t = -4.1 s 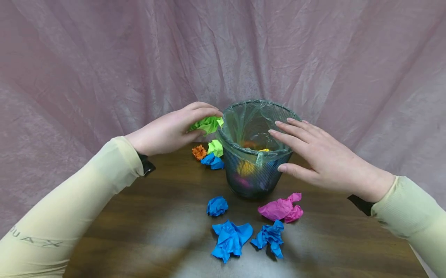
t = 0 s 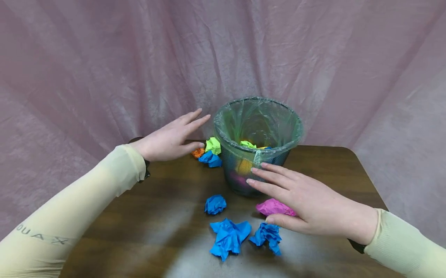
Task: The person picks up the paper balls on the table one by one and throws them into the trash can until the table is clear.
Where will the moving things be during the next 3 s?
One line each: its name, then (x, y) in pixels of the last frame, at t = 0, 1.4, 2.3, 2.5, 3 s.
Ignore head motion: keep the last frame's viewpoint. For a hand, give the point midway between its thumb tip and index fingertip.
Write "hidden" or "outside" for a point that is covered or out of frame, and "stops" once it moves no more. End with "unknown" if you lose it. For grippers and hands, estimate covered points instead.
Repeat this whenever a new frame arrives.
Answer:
small blue paper ball: (215, 205) (218, 206) (204, 199) (199, 195) (185, 173)
left hand: (205, 132) (220, 212) (206, 206) (203, 201) (190, 181)
right hand: (255, 201) (233, 221) (228, 221) (225, 222) (222, 216)

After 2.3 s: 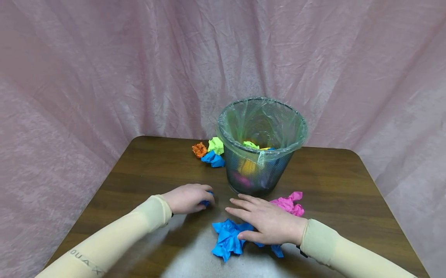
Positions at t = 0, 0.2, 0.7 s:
small blue paper ball: (207, 199) (202, 196) (189, 173)
left hand: (208, 206) (205, 201) (193, 181)

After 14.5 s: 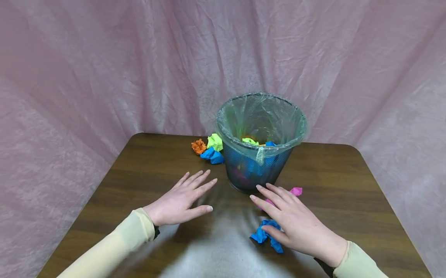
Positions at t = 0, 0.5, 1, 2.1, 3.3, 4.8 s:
orange paper ball: (199, 146) (199, 146) (199, 146) (201, 150) (183, 167) (191, 189)
left hand: (212, 193) (202, 180) (195, 166) (196, 147) (183, 170) (193, 191)
right hand: (254, 211) (232, 212) (214, 205) (202, 191) unknown

